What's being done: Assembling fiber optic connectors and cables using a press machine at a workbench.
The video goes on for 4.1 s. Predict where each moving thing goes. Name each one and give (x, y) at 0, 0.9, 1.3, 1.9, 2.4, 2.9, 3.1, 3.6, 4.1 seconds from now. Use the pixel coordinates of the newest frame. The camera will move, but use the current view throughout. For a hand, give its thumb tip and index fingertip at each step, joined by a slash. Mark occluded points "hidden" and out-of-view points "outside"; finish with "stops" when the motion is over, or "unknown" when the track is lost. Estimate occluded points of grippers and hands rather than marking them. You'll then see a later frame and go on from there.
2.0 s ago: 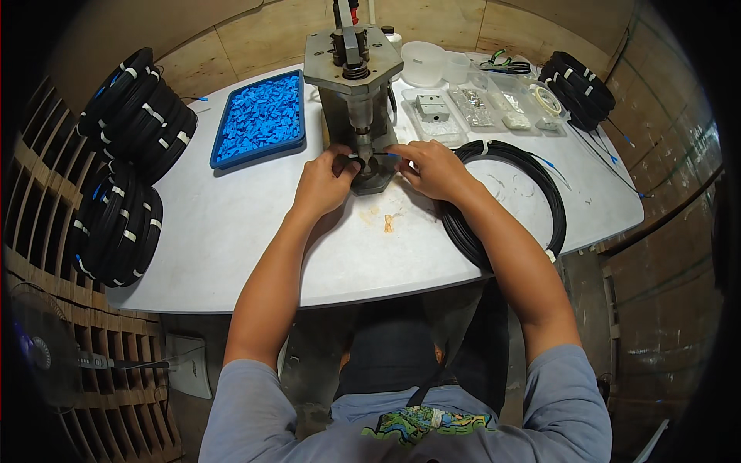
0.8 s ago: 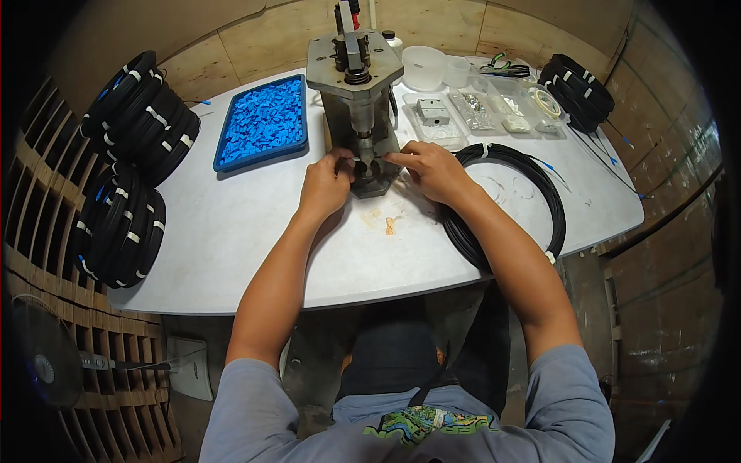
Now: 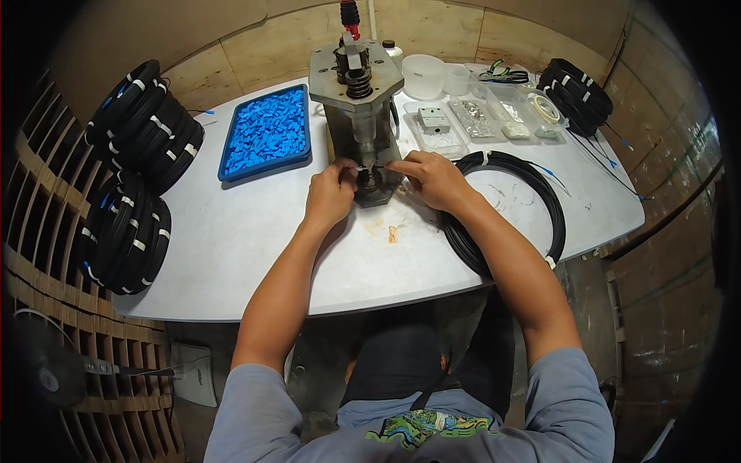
black fiber cable end with connector and blue boot: (375, 168) (381, 181) stops
left hand: (350, 171)/(354, 167) (355, 186)/(358, 182) (359, 190)/(361, 185) (359, 189)/(359, 184) (360, 188)/(360, 183) (361, 189)/(359, 184) (363, 191)/(361, 186) (362, 188)/(361, 186) (361, 184)/(361, 185)
right hand: (415, 180)/(390, 167) (398, 187)/(397, 179) stops

